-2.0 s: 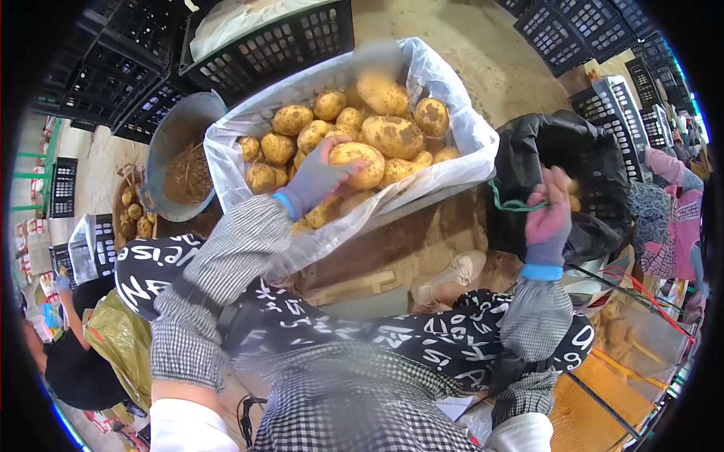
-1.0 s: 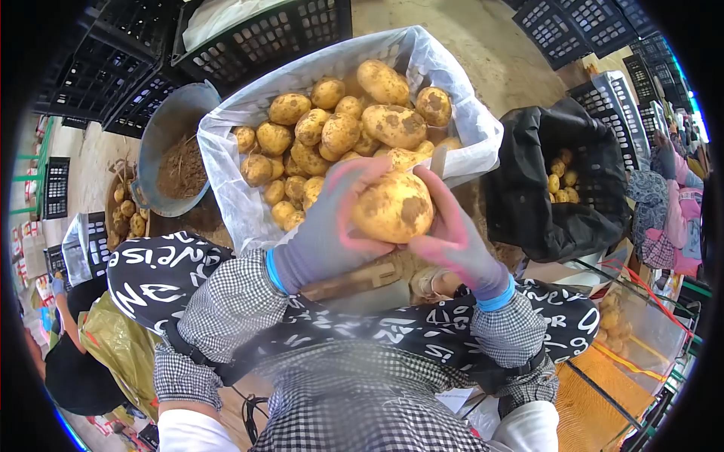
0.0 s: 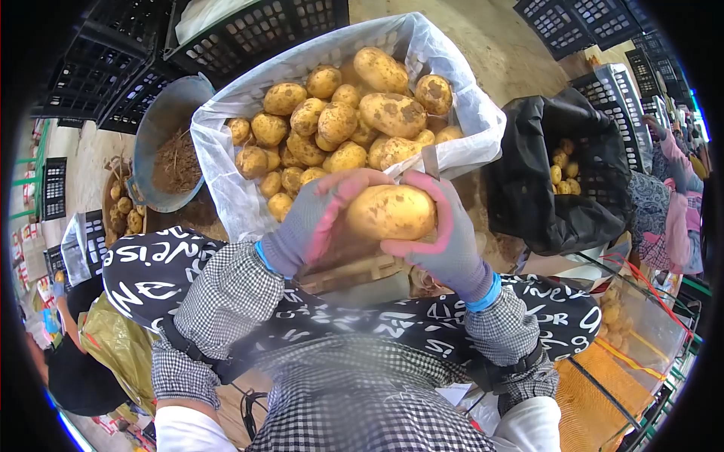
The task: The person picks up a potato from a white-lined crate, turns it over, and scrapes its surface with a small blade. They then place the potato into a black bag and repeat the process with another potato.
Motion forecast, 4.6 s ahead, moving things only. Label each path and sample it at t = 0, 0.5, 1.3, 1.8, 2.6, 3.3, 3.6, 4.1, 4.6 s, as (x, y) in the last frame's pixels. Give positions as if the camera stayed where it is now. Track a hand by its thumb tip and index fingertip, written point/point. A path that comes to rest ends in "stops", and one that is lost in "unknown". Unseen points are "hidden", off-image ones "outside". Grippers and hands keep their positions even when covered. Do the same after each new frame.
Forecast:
small knife with green cord: (431, 166) (424, 176) (445, 172) (461, 176) (548, 163) (422, 170) (436, 161) (417, 163) (404, 169)
large oval yellow potato: (391, 212) (393, 208) (384, 191) (394, 199) hidden hidden hidden hidden hidden
dirt-speckled yellow potato: (336, 122) (336, 122) (336, 122) (336, 122) (305, 131) (386, 204) (394, 199) (398, 205) (403, 209)
left hand: (365, 192)/(390, 171) (361, 181)/(383, 160) (374, 196)/(359, 158) (387, 199)/(377, 165) (314, 140)/(304, 111) (384, 196)/(366, 169) (369, 181)/(396, 168) (374, 199)/(396, 171) (408, 238)/(402, 174)
right hand: (393, 240)/(411, 177) (414, 225)/(407, 188) (443, 202)/(441, 161) (454, 188)/(444, 164) (551, 163)/(547, 146) (376, 240)/(412, 171) (391, 232)/(416, 169) (420, 210)/(414, 175) (426, 197)/(401, 184)

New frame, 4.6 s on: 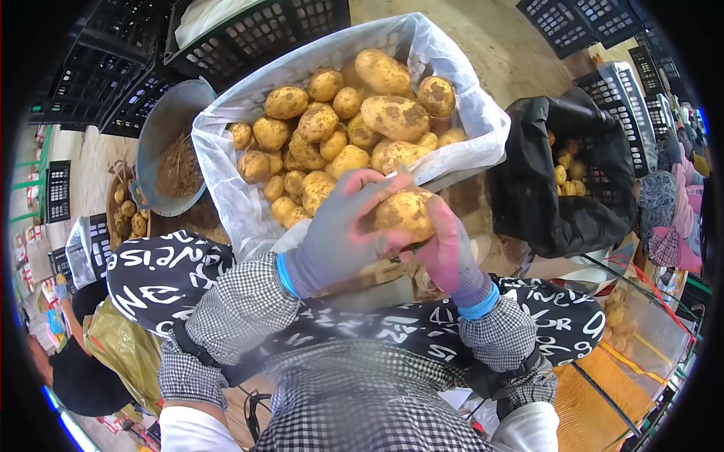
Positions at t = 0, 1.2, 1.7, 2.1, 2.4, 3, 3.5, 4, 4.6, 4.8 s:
small knife with green cord: (405, 174) (420, 172) (465, 162) (401, 200) (395, 207) (435, 165) (429, 214) (423, 240) (572, 191) (527, 195)
dirt-speckled yellow potato: (404, 216) (386, 217) (378, 201) (376, 203) (383, 206) (390, 202) (394, 200) (398, 214) hidden hidden
left hand: (409, 245)/(403, 180) (377, 209)/(366, 178) (389, 239)/(377, 162) (386, 242)/(378, 171) (385, 238)/(386, 174) (368, 185)/(388, 184) (384, 206)/(378, 183) (404, 248)/(397, 178) (365, 170)/(348, 143) (359, 171)/(336, 142)
right hand: (427, 202)/(402, 189) (379, 256)/(401, 184) (441, 205)/(454, 152) (410, 232)/(409, 182) (407, 231)/(410, 179) (415, 220)/(425, 168) (422, 199)/(406, 186) (429, 194)/(394, 199) (581, 182)/(580, 169) (541, 173)/(531, 154)

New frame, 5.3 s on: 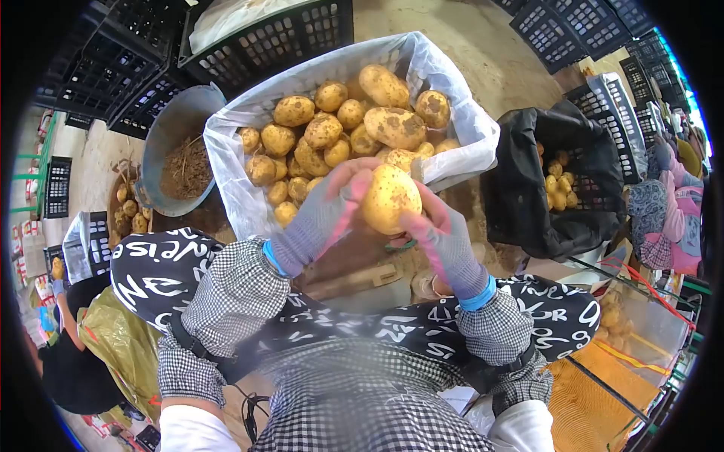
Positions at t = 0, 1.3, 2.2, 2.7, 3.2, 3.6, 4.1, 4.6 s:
small knife with green cord: (417, 175) (523, 198) (446, 166) (420, 172) (415, 185) (404, 189) (407, 180) (410, 170)
smooth yellow potato: (389, 199) (526, 166) hidden hidden hidden hidden hidden hidden
mud-streaked oval potato: (322, 131) (322, 131) (392, 187) (389, 208) (380, 207) (374, 208) (394, 206) (382, 217)
left hand: (370, 178)/(381, 171) (378, 180)/(382, 161) (392, 164)/(406, 164) (388, 212)/(379, 174) (363, 167)/(387, 187) (357, 173)/(371, 183) (376, 181)/(387, 188) (364, 177)/(397, 193)
right hand: (404, 216)/(401, 186) (534, 167)/(532, 156) (417, 221)/(430, 170) (396, 228)/(403, 176) (418, 210)/(422, 166) (402, 220)/(400, 180) (399, 206)/(410, 176) (410, 198)/(404, 177)

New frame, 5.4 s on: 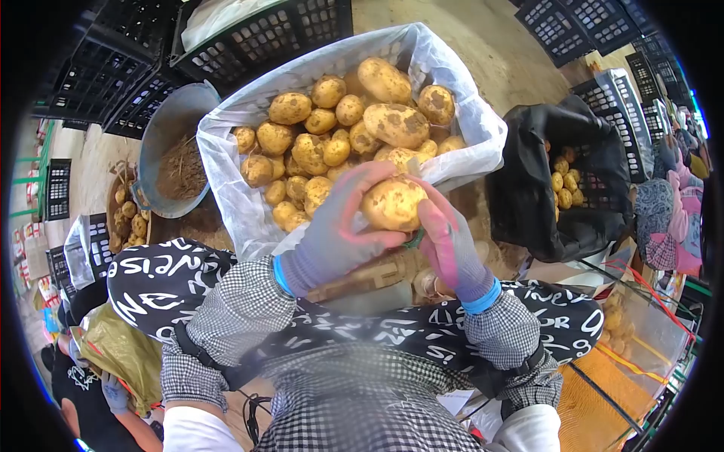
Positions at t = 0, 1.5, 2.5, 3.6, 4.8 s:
small knife with green cord: (414, 172) (434, 180) (463, 181) (481, 162) hidden
mud-streaked oval potato: (395, 205) (400, 220) hidden hidden hidden
small yellow potato: (336, 151) (336, 151) (366, 172) (485, 199) hidden
plump yellow potato with dark specks: (350, 110) (350, 110) (350, 110) (354, 108) (446, 207)
left hand: (399, 238)/(390, 169) (408, 248)/(402, 186) (355, 153)/(380, 158) (350, 129)/(359, 101) (420, 189)/(450, 170)
right hand: (409, 202)/(410, 170) (404, 241)/(410, 193) (458, 195)/(462, 165) (509, 179)/(478, 166) unknown

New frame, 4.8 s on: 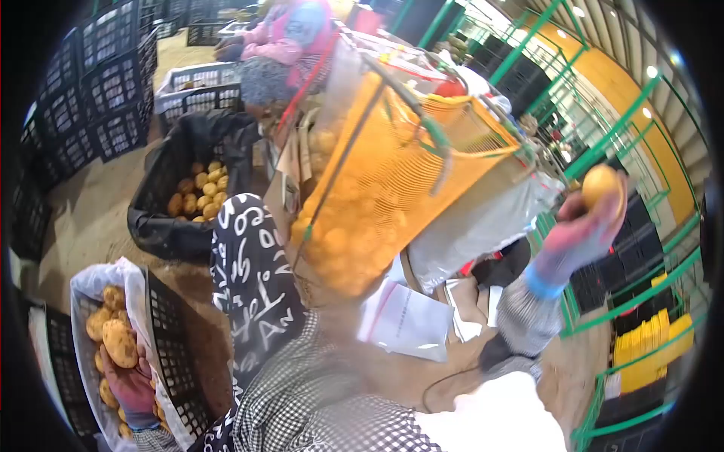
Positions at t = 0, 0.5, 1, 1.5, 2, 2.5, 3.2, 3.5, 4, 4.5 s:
small knife with green cord: hidden hidden (114, 355) (127, 361) (121, 355) (117, 343) (118, 338) (115, 331) (117, 349) (115, 335)
plump yellow potato with dark specks: (120, 342) (131, 355) (129, 385) (117, 377) (120, 373) (125, 370) (120, 367) (114, 365) stops
left hand: (109, 354)/(109, 331) (111, 358)/(127, 337) (123, 384)/(134, 364) (116, 380)/(123, 361) (124, 376)/(127, 360) (135, 375)/(139, 364) (132, 368)/(122, 356) (126, 370)/(114, 356) (114, 375)/(118, 363) (113, 371)/(120, 358)
right hand: (620, 190)/(617, 171) (241, 265)/(205, 223) (142, 386)/(120, 360) (135, 363)/(122, 353) (130, 359)/(118, 352) (142, 376)/(124, 350) (144, 372)/(128, 351) (143, 369)/(120, 346) (119, 349)/(127, 349) (122, 349)/(125, 341)

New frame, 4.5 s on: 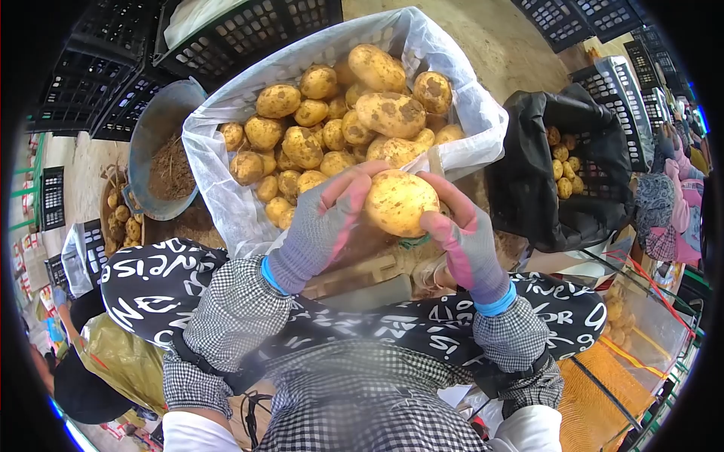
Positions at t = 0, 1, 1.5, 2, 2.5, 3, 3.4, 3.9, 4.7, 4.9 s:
small knife with green cord: (436, 167) (416, 218) (480, 182) (444, 173) (550, 190) (491, 181) (465, 173) (430, 163) (427, 150) (420, 161)
plump yellow potato with dark specks: (402, 203) (395, 198) (399, 203) (399, 214) (569, 169) hidden hidden hidden hidden hidden
very large potato with mud patches: (390, 114) (390, 114) (390, 114) (390, 114) (390, 115) (385, 126) (391, 203) (394, 196) (386, 191) (383, 199)
left hand: (370, 184)/(387, 170) (397, 231)/(385, 168) (397, 235)/(385, 168) (397, 222)/(402, 186) (382, 138)/(367, 98) (405, 87)/(401, 93) (374, 165)/(369, 165) (365, 181)/(365, 152) (360, 181)/(365, 153) (380, 224)/(369, 168)
right hand: (433, 210)/(421, 175) (428, 236)/(416, 200) (472, 212)/(465, 174) (405, 243)/(420, 186) (581, 176)/(575, 162) (484, 183)/(489, 155) (384, 265)/(395, 188) (386, 231)/(412, 168) (384, 248)/(412, 162) (378, 248)/(411, 172)

